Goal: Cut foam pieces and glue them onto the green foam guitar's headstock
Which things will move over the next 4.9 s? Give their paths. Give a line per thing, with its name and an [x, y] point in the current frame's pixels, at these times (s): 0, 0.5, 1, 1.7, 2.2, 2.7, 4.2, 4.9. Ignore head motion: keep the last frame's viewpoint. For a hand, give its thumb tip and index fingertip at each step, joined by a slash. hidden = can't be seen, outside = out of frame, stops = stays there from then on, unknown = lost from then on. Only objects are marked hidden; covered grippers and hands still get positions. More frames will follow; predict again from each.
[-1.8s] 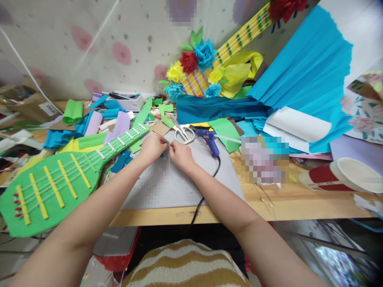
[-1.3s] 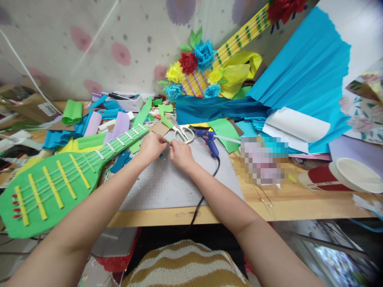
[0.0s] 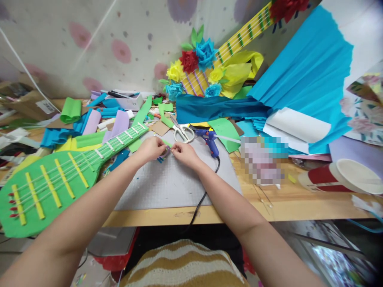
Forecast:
left hand: [167, 148]/[165, 152] [168, 147]/[165, 154] [168, 147]/[166, 152] [167, 147]/[165, 152] [168, 148]/[165, 150] [170, 149]/[170, 151] [161, 149]/[158, 148] [172, 130]/[178, 126]
right hand: [174, 151]/[172, 152] [173, 151]/[172, 152] [173, 151]/[171, 152] [171, 151]/[171, 152] [176, 150]/[176, 151] [173, 148]/[174, 148] [178, 143]/[179, 144] [175, 145]/[176, 146]

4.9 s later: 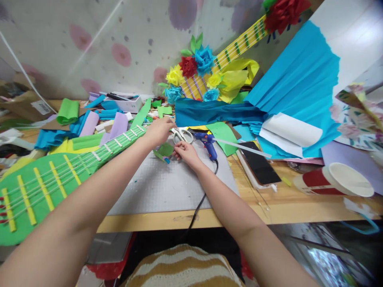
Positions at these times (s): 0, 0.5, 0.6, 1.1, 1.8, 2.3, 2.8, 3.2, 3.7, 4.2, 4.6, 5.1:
small green and purple headstock piece with blue pegs: [166, 150] [175, 149] [169, 144] [172, 144] [177, 146] [167, 143] [176, 145] [173, 150] [169, 153] [170, 154] stops
left hand: [171, 133]/[177, 130] [176, 149]/[177, 145] [178, 158]/[179, 150] [173, 144]/[170, 137] [176, 148]/[180, 140] [177, 153]/[182, 138] [173, 144]/[175, 136] [176, 147]/[177, 147] [178, 149]/[175, 149] [180, 150]/[177, 151] [178, 152]/[177, 152] [177, 152]/[177, 153]
right hand: [174, 148]/[175, 149] [176, 146]/[177, 147] [177, 146]/[177, 147] [180, 145]/[179, 145] [233, 159]/[231, 161] [238, 156]/[236, 158] [187, 150]/[186, 151] [183, 152]/[182, 152] [180, 153]/[178, 155] stops

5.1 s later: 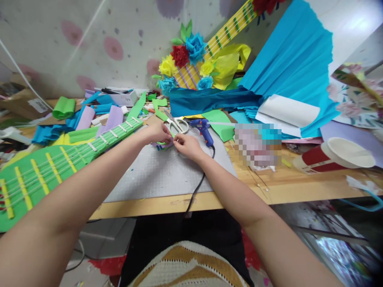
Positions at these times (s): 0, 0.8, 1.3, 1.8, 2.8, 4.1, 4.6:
small green and purple headstock piece with blue pegs: [164, 143] [165, 135] [163, 135] [162, 137] [163, 137] [169, 138] [165, 133]
left hand: [172, 139]/[172, 139] [168, 129]/[168, 129] [166, 131]/[166, 131] [166, 132]/[166, 134] [166, 132]/[166, 134] [167, 133]/[168, 135] [162, 131]/[163, 133]
right hand: [175, 142]/[174, 143] [174, 132]/[172, 133] [172, 134]/[171, 135] stops

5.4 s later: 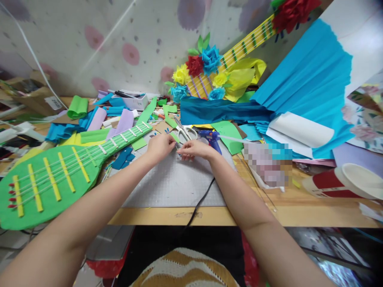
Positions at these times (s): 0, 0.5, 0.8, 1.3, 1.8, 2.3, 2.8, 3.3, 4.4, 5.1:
small green and purple headstock piece with blue pegs: [174, 140] [173, 143] [173, 143] [174, 143] [171, 143] [173, 143] [173, 146] [171, 148] stops
left hand: [174, 143]/[174, 144] [172, 147]/[176, 145] [173, 148]/[178, 147] [170, 147]/[175, 143] [165, 128]/[163, 130] [172, 141]/[172, 140] [175, 142]/[177, 143] [174, 146]/[175, 145] stops
right hand: [176, 153]/[181, 156] [179, 149]/[180, 152] [177, 148]/[180, 149] [182, 153]/[182, 152] [183, 149]/[185, 145] [197, 155]/[194, 151] [185, 147]/[184, 148] [184, 153]/[181, 154] [181, 150]/[178, 151] [179, 147]/[177, 149]

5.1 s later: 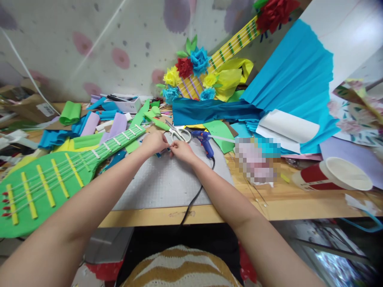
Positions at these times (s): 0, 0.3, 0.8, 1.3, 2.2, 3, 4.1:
small green and purple headstock piece with blue pegs: [163, 150] [162, 149] [161, 150] [162, 150] [162, 151] [161, 140] [164, 150]

